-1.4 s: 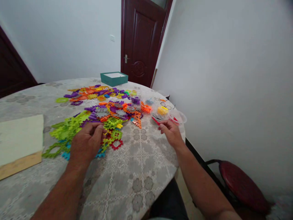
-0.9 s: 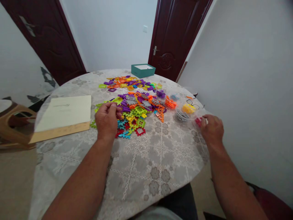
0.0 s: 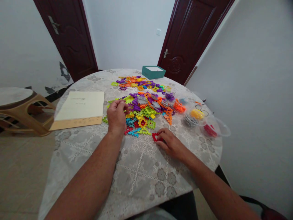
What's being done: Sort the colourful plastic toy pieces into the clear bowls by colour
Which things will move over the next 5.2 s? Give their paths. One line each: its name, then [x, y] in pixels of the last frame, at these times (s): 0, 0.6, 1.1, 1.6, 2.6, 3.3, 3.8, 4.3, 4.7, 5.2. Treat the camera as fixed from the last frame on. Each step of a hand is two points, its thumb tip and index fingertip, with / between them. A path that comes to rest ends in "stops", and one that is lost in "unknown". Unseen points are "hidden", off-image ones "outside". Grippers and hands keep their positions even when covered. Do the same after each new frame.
red square frame piece: [156, 137] [214, 123] [215, 127] [215, 127] hidden hidden hidden hidden hidden hidden
left hand: [125, 103]/[125, 101] [126, 103]/[125, 101] [127, 102]/[126, 101] [133, 131]/[123, 121] [161, 125]/[162, 120] [141, 120]/[144, 119] [157, 126]/[158, 118] [154, 126]/[152, 124] [156, 125]/[158, 119] [156, 129]/[157, 126]
right hand: [159, 142]/[157, 142] [212, 126]/[212, 125] [185, 127]/[182, 123] [150, 132]/[151, 122] [163, 122]/[164, 115] [168, 121]/[165, 122] [170, 119]/[167, 118] [169, 120]/[168, 124] [162, 122]/[161, 117] [170, 119]/[167, 115]

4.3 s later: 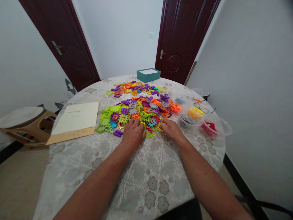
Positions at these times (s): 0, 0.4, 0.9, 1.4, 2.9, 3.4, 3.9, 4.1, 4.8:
bunch of yellow toy pieces: hidden hidden hidden [150, 132] [128, 120] [139, 128] [142, 127] [142, 128] [139, 127]
left hand: [146, 131]/[144, 129] [147, 130]/[150, 123] [148, 135]/[149, 131] [147, 128]/[146, 123] [130, 120]/[128, 119] [138, 127]/[136, 124] [144, 129]/[142, 126] [144, 131]/[142, 127] [141, 128]/[139, 127]
right hand: [162, 124]/[162, 128] [155, 127]/[154, 121] [163, 122]/[160, 118] [149, 129]/[148, 122] [143, 135]/[139, 130] [146, 129]/[143, 127] [148, 126]/[148, 126] [151, 125]/[149, 124] [159, 120]/[158, 117]

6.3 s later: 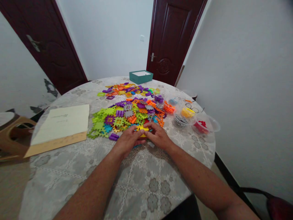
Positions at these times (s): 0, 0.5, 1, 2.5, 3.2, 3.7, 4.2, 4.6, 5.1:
bunch of yellow toy pieces: [142, 130] [144, 130] [146, 129] [188, 112] stops
bunch of red gear pieces: [148, 123] [148, 123] [148, 123] [148, 123] [148, 124] [146, 124] [145, 129] [143, 129] [124, 123]
left hand: [145, 130]/[144, 130] [145, 131]/[143, 131] [145, 131]/[146, 126] [138, 124]/[138, 125] [130, 123]/[130, 122] [134, 125]/[134, 124] [141, 130]/[140, 124] [140, 129]/[140, 128] [122, 125]/[120, 123]

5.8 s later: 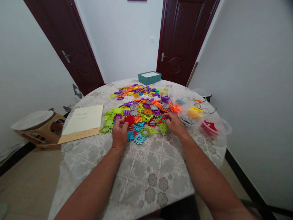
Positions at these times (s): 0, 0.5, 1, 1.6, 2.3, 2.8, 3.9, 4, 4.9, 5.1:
bunch of red gear pieces: [129, 120] [136, 126] [138, 131] [122, 122] [121, 122] [122, 122] [131, 125] stops
left hand: [129, 122]/[126, 123] [136, 126]/[134, 125] [142, 129]/[141, 127] [124, 121]/[122, 119] [124, 121]/[122, 118] [125, 121]/[122, 119] [132, 125]/[131, 121] stops
right hand: [168, 121]/[163, 116] [166, 120]/[162, 118] [146, 128]/[145, 127] [145, 144]/[141, 138] [141, 140]/[140, 139] [138, 140]/[142, 134] [157, 124]/[155, 124] [154, 125]/[154, 125] [149, 130]/[148, 128] [154, 121]/[153, 121]

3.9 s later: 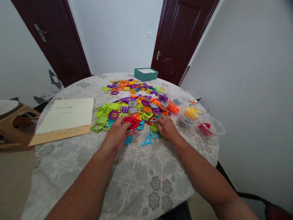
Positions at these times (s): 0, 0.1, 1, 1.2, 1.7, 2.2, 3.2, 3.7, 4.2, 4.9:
bunch of red gear pieces: [132, 123] [132, 123] [133, 122] [131, 122] [142, 128] [141, 131] [210, 121] [207, 125] stops
blue square window piece: hidden hidden hidden hidden hidden hidden [174, 134] [174, 134] [173, 130] [135, 122]
left hand: [134, 124]/[132, 119] [134, 124]/[132, 119] [135, 124]/[133, 118] [135, 124]/[133, 119] [142, 133]/[143, 124] [141, 136]/[142, 119] [139, 127]/[143, 121] [136, 124]/[139, 119] [144, 127]/[144, 124] [136, 120]/[134, 122]
right hand: [158, 123]/[155, 123] [154, 124]/[153, 124] [150, 129]/[149, 127] [157, 120]/[155, 120] [149, 123]/[149, 127] [144, 130]/[142, 126] [215, 120]/[217, 115] [180, 136]/[177, 129] [175, 132]/[174, 135] [153, 146]/[147, 133]

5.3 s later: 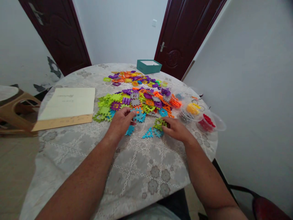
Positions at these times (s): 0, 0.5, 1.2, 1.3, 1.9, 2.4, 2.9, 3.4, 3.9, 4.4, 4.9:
blue square window piece: [138, 114] [131, 112] [140, 118] [141, 119] [134, 113] [113, 108] [124, 113] hidden hidden hidden hidden
blue triangle piece: [148, 134] [147, 135] [151, 125] [148, 125] [140, 115] [121, 109] hidden hidden hidden hidden hidden
solid blue gear piece: [130, 130] [130, 130] [130, 130] [130, 130] [130, 130] [127, 130] [139, 117] [128, 112] [124, 112] [128, 114] [131, 115]
left hand: [138, 112]/[136, 114] [131, 109]/[131, 113] [140, 119]/[141, 116] [143, 121]/[144, 119] [139, 118]/[137, 114] [120, 108]/[115, 107] [122, 105]/[124, 106] [132, 114]/[129, 110] [123, 110]/[122, 108] [124, 106]/[129, 107] [134, 117]/[132, 113]
right hand: [164, 128]/[159, 124] [153, 137]/[147, 131] [152, 126]/[152, 125] [151, 126]/[152, 125] [149, 126]/[147, 125] [128, 139]/[128, 126] [139, 124]/[139, 115] [143, 119]/[141, 113] [143, 126]/[142, 125] [147, 118]/[145, 117] [143, 119]/[139, 114]

